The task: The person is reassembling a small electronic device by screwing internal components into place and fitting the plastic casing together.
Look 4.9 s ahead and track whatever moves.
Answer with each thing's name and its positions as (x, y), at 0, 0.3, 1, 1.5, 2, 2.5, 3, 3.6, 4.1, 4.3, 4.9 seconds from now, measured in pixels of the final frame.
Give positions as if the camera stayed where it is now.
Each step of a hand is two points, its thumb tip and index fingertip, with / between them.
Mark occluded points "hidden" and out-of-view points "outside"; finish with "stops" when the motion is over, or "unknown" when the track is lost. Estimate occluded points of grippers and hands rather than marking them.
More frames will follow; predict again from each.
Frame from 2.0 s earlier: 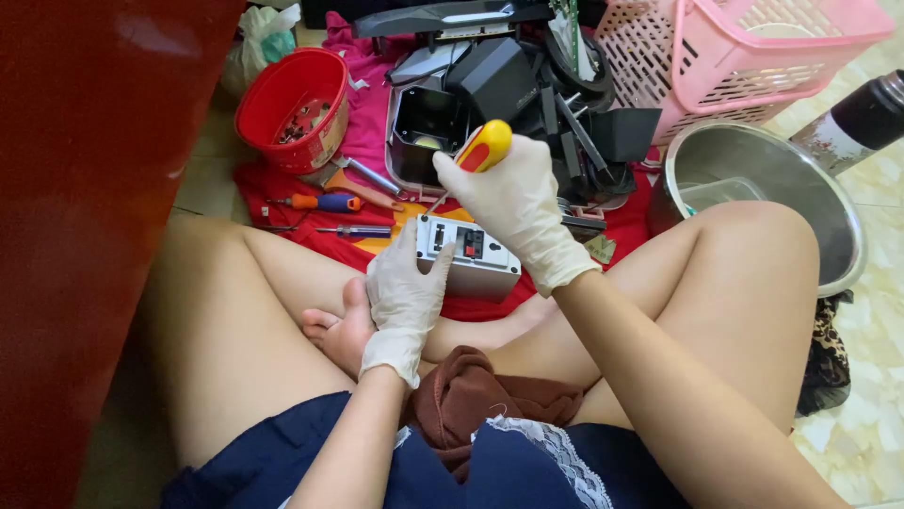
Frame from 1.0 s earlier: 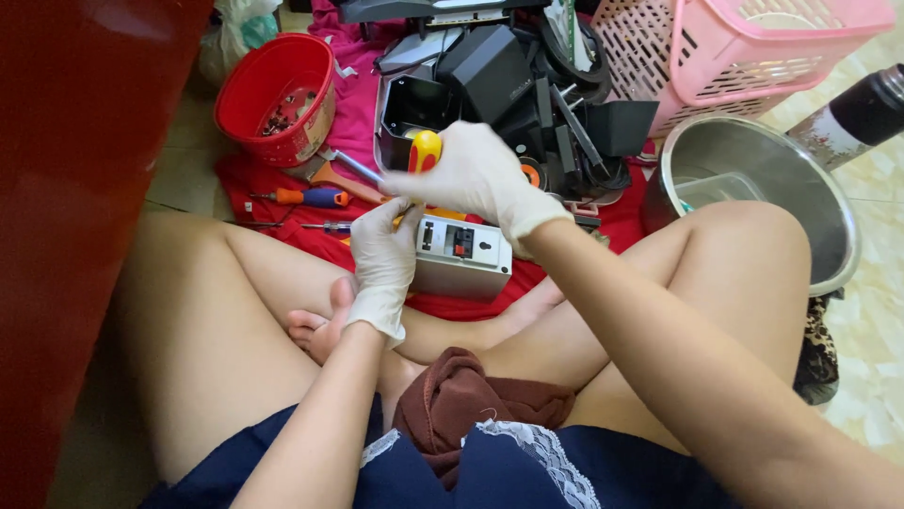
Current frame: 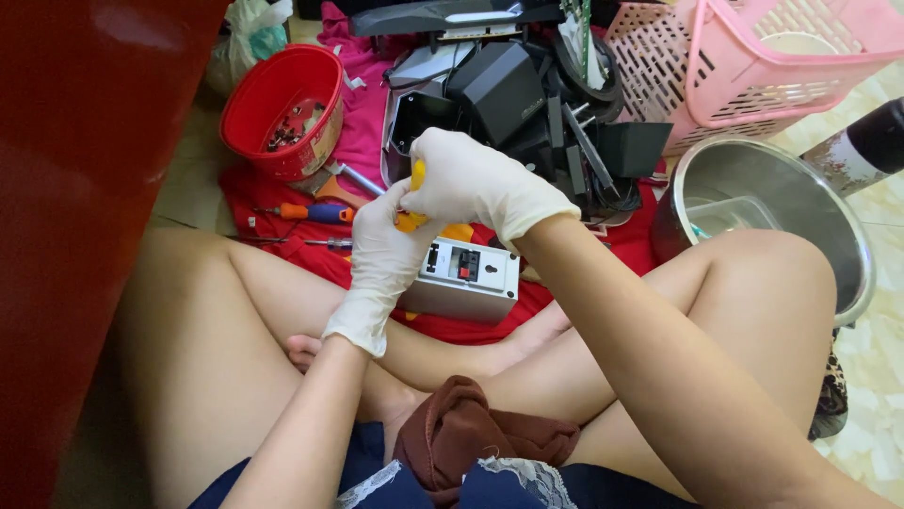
yellow and red screwdriver: (417, 191) (427, 205) (423, 199) (420, 194) (422, 220) (405, 220) (435, 207) (422, 222) (420, 217) (418, 208) (411, 181)
left hand: (445, 219)/(429, 182) (455, 223)/(435, 199) (437, 219)/(419, 207) (445, 229)/(429, 211) (447, 224)/(433, 208) (428, 228)/(423, 193) (453, 231)/(442, 174) (452, 225)/(435, 224) (453, 219)/(428, 207) (448, 215)/(428, 215) (435, 218)/(413, 202)
right hand: (401, 197)/(417, 174) (440, 223)/(418, 196) (411, 186)/(432, 191) (404, 215)/(413, 202) (391, 183)/(440, 183) (402, 194)/(397, 174) (445, 204)/(424, 190) (402, 173)/(444, 189) (411, 167)/(439, 168) (416, 167)/(446, 168) (394, 181)/(405, 167)

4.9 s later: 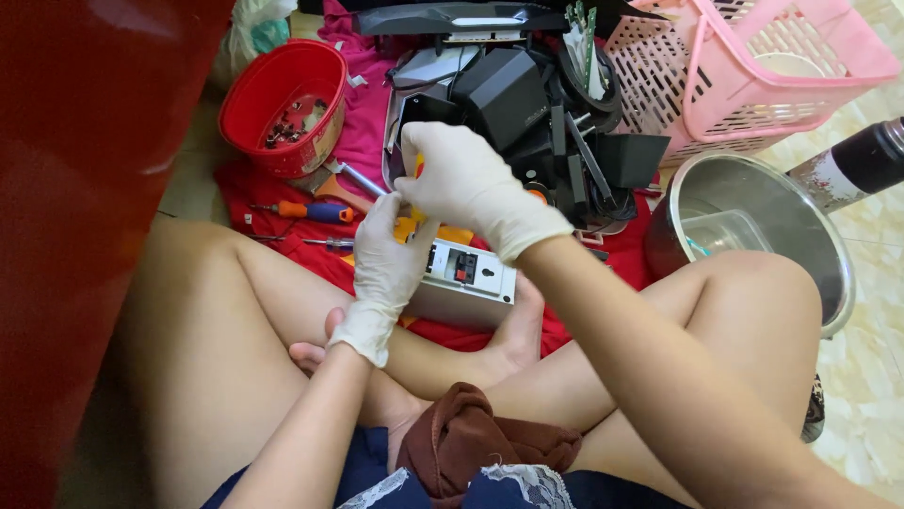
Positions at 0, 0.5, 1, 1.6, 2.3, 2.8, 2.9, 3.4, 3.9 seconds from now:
yellow and red screwdriver: (418, 184) (442, 185) (440, 217) (415, 190) (435, 205) (419, 193) (427, 188) (458, 216) hidden
silver plastic speaker casing: (462, 283) (468, 287) (476, 290) (473, 283) (481, 289) (479, 292) (482, 289) (486, 291) (482, 305)
left hand: (439, 221)/(418, 205) (449, 228)/(449, 203) (463, 225)/(451, 207) (439, 216)/(424, 198) (446, 218)/(440, 208) (434, 210)/(416, 203) (451, 225)/(430, 199) (479, 227)/(460, 216) (452, 234)/(440, 225)
right hand: (403, 183)/(414, 170) (435, 208)/(424, 197) (426, 179)/(454, 176) (403, 191)/(402, 180) (430, 205)/(424, 202) (413, 200)/(433, 182) (419, 201)/(435, 178) (455, 253)/(448, 214) (400, 177)/(451, 195)

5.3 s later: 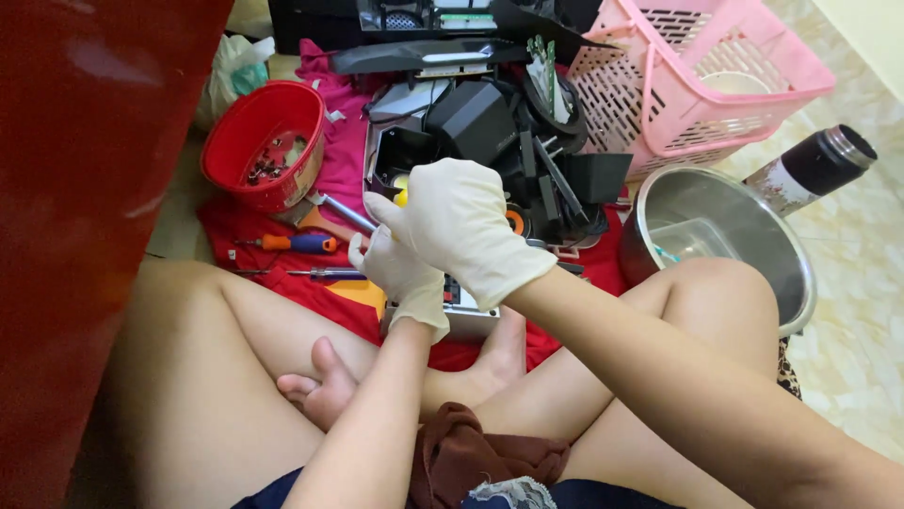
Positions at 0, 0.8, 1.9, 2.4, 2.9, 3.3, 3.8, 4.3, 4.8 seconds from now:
yellow and red screwdriver: (403, 202) hidden hidden (413, 227) (477, 172) (561, 237) (552, 251) (446, 385) (424, 382)
silver plastic speaker casing: (455, 310) (447, 319) (450, 311) (451, 319) (449, 331) (456, 319) (394, 208) (385, 276) (389, 278)
left hand: (412, 215)/(407, 213) (422, 234)/(408, 232) (418, 230)/(410, 234) (418, 235)/(413, 228) (454, 241)/(407, 225) (447, 380)/(457, 276) (385, 211)/(363, 189) (352, 286)/(362, 275) (390, 282)/(370, 277)
right hand: (367, 204)/(430, 212) (389, 227)/(378, 218) (383, 210)/(420, 210) (397, 256)/(393, 229) (487, 157)/(510, 146) (617, 230)/(617, 252) (595, 250)/(597, 265) (436, 436)/(453, 397) (446, 281)/(445, 293)

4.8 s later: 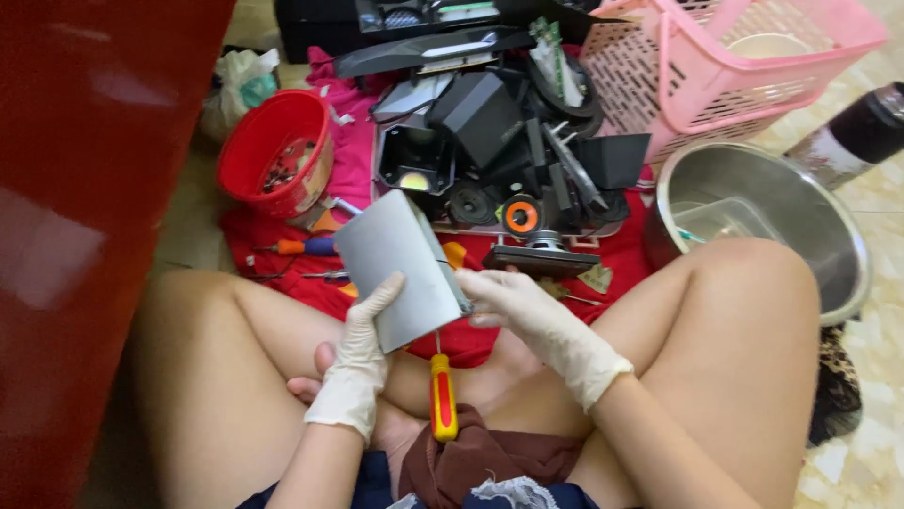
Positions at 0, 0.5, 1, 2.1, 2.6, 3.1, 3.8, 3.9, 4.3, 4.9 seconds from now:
silver plastic speaker casing: (403, 270) (404, 271) (402, 271) (406, 265) (409, 268) (409, 273) (415, 275) (414, 276) (415, 277) (425, 287)
left hand: (404, 274)/(388, 270) (395, 272)/(388, 275) (370, 270)/(376, 279) (371, 262)/(381, 275) (373, 268)/(382, 280) (377, 271)/(384, 279) (370, 282)/(382, 289) (370, 281)/(382, 288) (373, 280)/(381, 288) (382, 297)/(391, 299)
right hand: (451, 271)/(459, 283) (434, 310)/(440, 287) (455, 332)/(458, 315) (440, 306)/(440, 290) (439, 302)/(439, 302) (445, 295)/(446, 300) (439, 308)/(439, 316) (431, 314)/(433, 318) (419, 324)/(427, 330) (420, 336)/(433, 334)

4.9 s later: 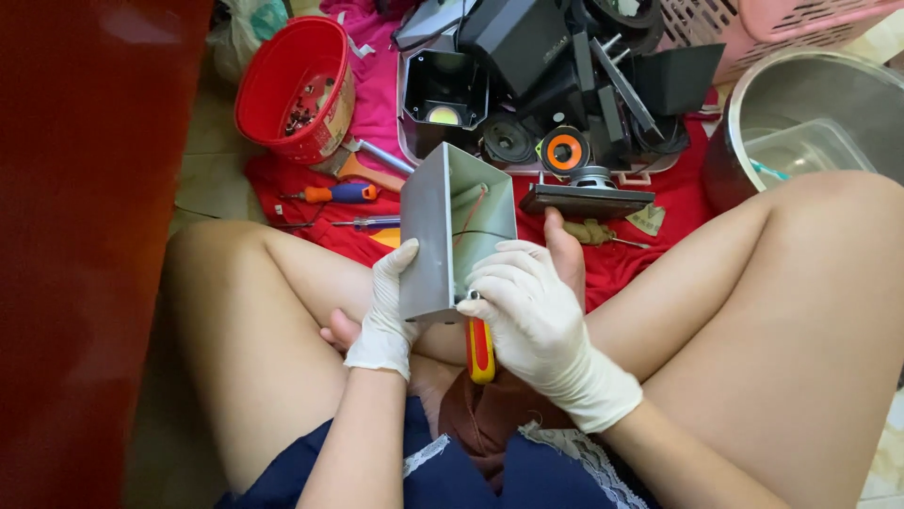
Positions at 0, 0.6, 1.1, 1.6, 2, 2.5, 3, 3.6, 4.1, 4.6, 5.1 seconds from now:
silver plastic speaker casing: (456, 232) (451, 222) (452, 222) (450, 219) (450, 221) (449, 219) (451, 226) (458, 243) (501, 216) (505, 207) (470, 236)
left hand: (410, 244)/(421, 246) (403, 239)/(425, 232) (405, 237)/(429, 233) (403, 235)/(423, 232) (403, 237)/(422, 234) (407, 229)/(415, 232) (407, 233)/(418, 235) (393, 193)/(438, 201) (535, 305)/(457, 161) (520, 228)/(455, 157) (477, 278)/(437, 182)
right hand: (453, 293)/(468, 289) (469, 298)/(463, 223) (466, 320)/(435, 274) (460, 287)/(452, 264) (465, 296)/(450, 266) (474, 271)/(456, 270) (453, 285)/(445, 267) (481, 219)/(470, 208) (499, 185)/(496, 182) (493, 191)/(491, 196) (437, 192)/(446, 191)

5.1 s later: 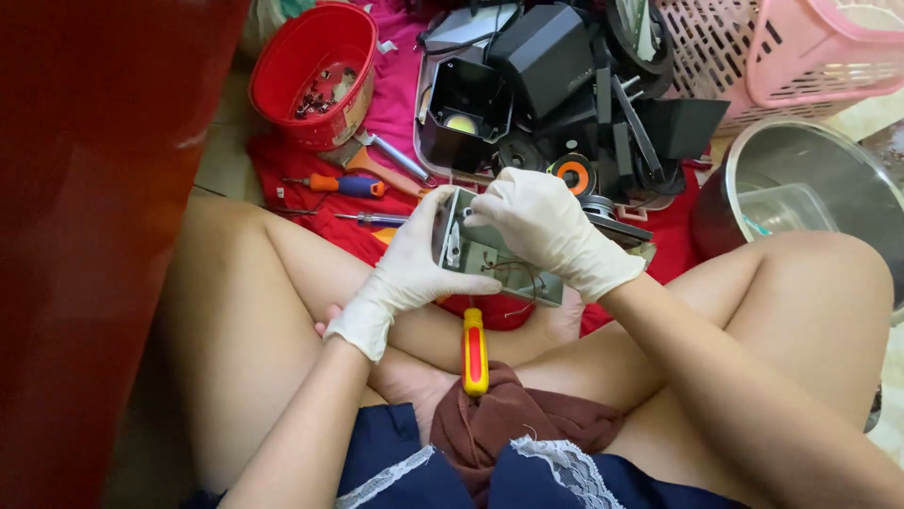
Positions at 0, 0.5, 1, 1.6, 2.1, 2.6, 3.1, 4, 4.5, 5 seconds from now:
silver plastic speaker casing: (497, 252) (484, 235) (500, 237) (504, 240) (507, 241) (512, 247) (514, 252) (539, 265) (511, 217) (507, 216)
small metal screw: hidden hidden hidden hidden hidden hidden hidden hidden (596, 257) (635, 241)
left hand: (502, 295)/(468, 194) (502, 282)/(456, 186) (500, 278)/(462, 187) (499, 279)/(468, 191) (503, 293)/(453, 194) (500, 295)/(454, 195) (492, 303)/(462, 208) (497, 273)/(462, 195) (499, 281)/(462, 194) (500, 272)/(458, 196)
right hand: (470, 205)/(478, 205) (472, 224)/(479, 217) (470, 203)/(470, 218) (458, 200)/(468, 230) (468, 208)/(480, 233) (481, 218)/(474, 232) (479, 221)/(473, 242) (486, 224)/(497, 264) (624, 224)/(604, 280) (660, 206)/(636, 259)

